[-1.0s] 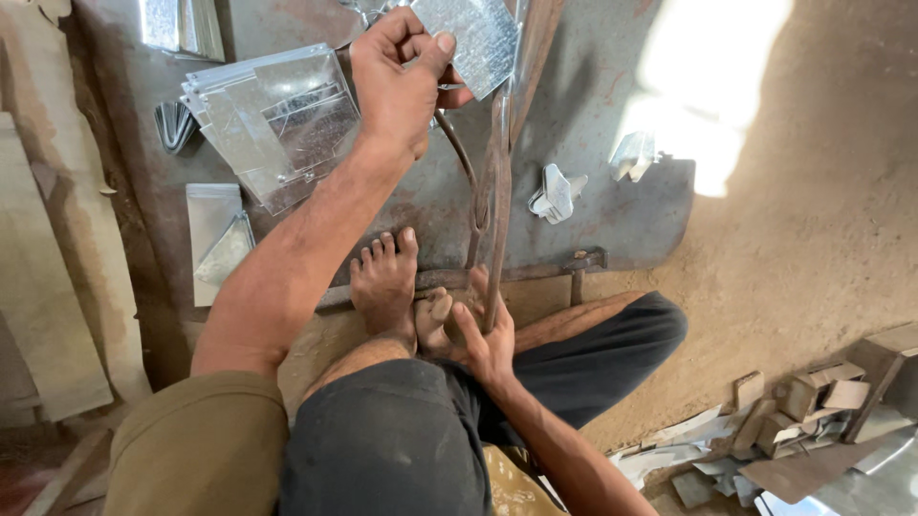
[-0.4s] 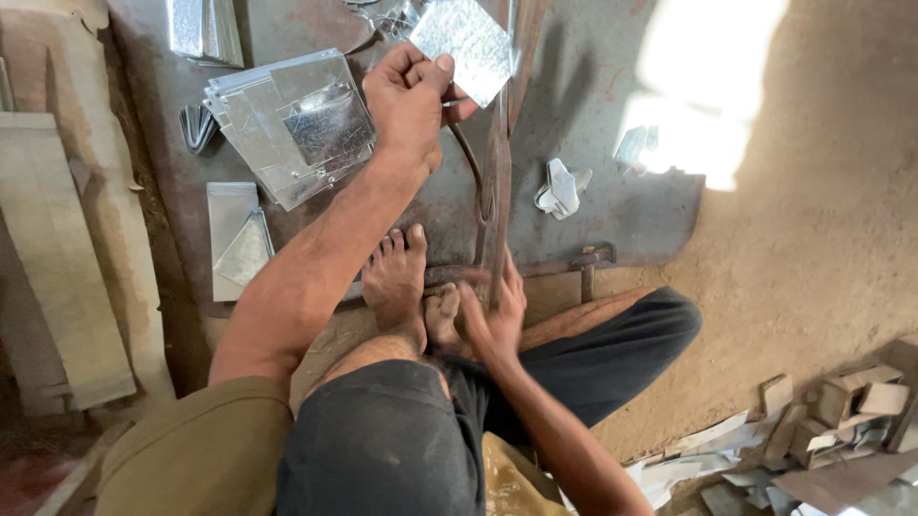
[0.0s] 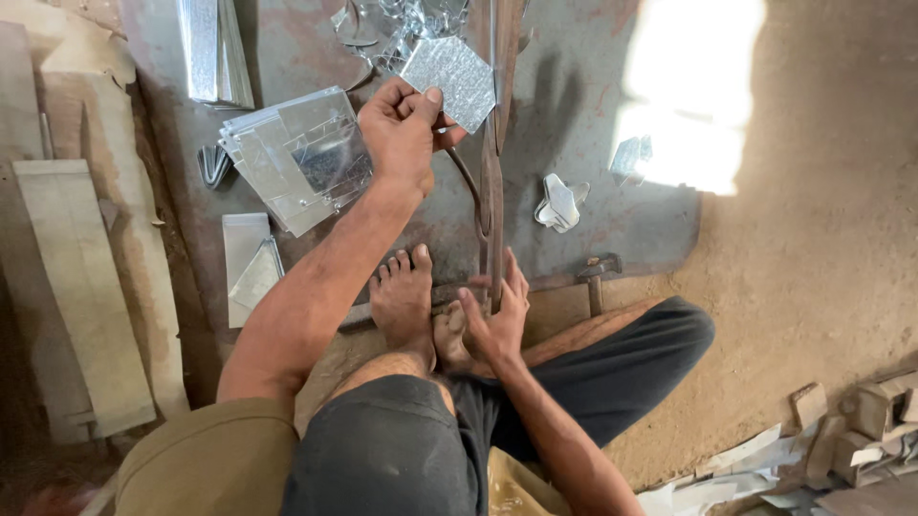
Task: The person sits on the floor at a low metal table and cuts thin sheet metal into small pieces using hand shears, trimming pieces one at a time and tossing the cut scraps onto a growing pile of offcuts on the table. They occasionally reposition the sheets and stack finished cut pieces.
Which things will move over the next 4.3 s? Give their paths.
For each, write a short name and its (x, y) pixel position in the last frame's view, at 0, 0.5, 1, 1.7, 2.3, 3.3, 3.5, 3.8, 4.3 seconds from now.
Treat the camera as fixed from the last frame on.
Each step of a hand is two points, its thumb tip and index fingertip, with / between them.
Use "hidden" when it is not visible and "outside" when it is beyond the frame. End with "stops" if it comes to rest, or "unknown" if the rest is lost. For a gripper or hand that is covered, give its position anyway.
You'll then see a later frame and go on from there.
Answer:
small shiny sheet metal piece: (452, 82) (445, 290) (423, 229) (470, 174) (443, 21) (470, 54) (468, 51) (466, 48) (471, 78)
large rusty metal shears: (493, 151) (494, 123) (494, 123) (494, 123) (489, 144) (493, 157) (494, 160) (491, 165) (494, 175)
left hand: (435, 85)/(426, 106) (429, 276)/(457, 245) (424, 226)/(416, 181) (483, 206)/(434, 125) outside/(401, 10) (458, 41)/(450, 6) (458, 49)/(446, 8) (457, 52)/(447, 13) (460, 80)/(448, 48)
right hand: (459, 297)/(479, 279) (439, 305)/(440, 282) (430, 259)/(451, 226) (481, 202)/(485, 201) (460, 308)/(490, 267) (476, 305)/(487, 274) (473, 298)/(488, 263) (473, 279)/(482, 255) (473, 296)/(488, 257)

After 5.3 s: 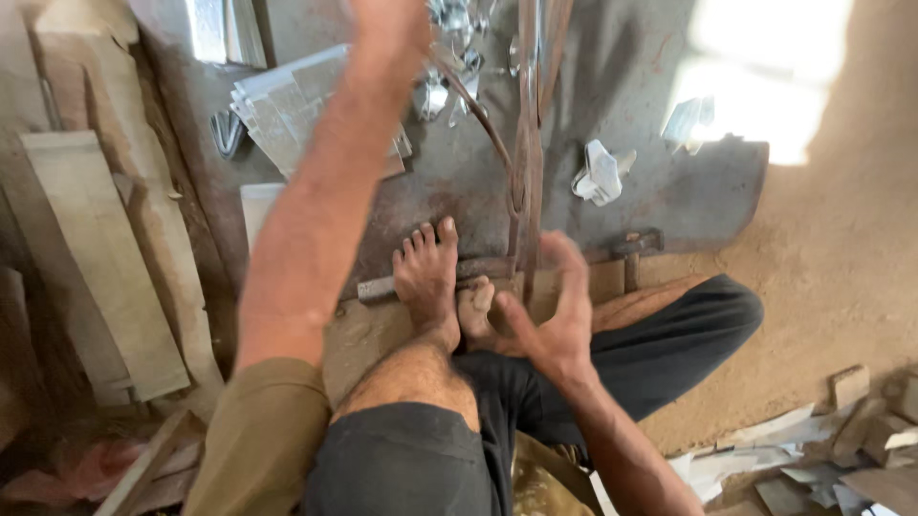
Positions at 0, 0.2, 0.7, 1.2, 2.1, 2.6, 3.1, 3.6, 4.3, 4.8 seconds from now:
small shiny sheet metal piece: (538, 175) (545, 215) (531, 178) (528, 124) (523, 29) (524, 19) (530, 30) (491, 254) (494, 234) (497, 247)
left hand: outside (484, 194)/(529, 153) (504, 195)/(502, 194) outside (509, 8)/(506, 21) (515, 2)/(504, 19) (520, 12)/(505, 33) (462, 235)/(452, 230) (454, 251)/(436, 247) (450, 179)/(465, 104)
right hand: (510, 297)/(555, 246) (519, 255)/(560, 216) (537, 196)/(538, 183) (504, 308)/(509, 285) (503, 299)/(502, 274) (504, 284)/(498, 272) (495, 307)/(493, 305) (492, 281)/(503, 255) (482, 246)/(483, 246) (493, 263)/(491, 256)

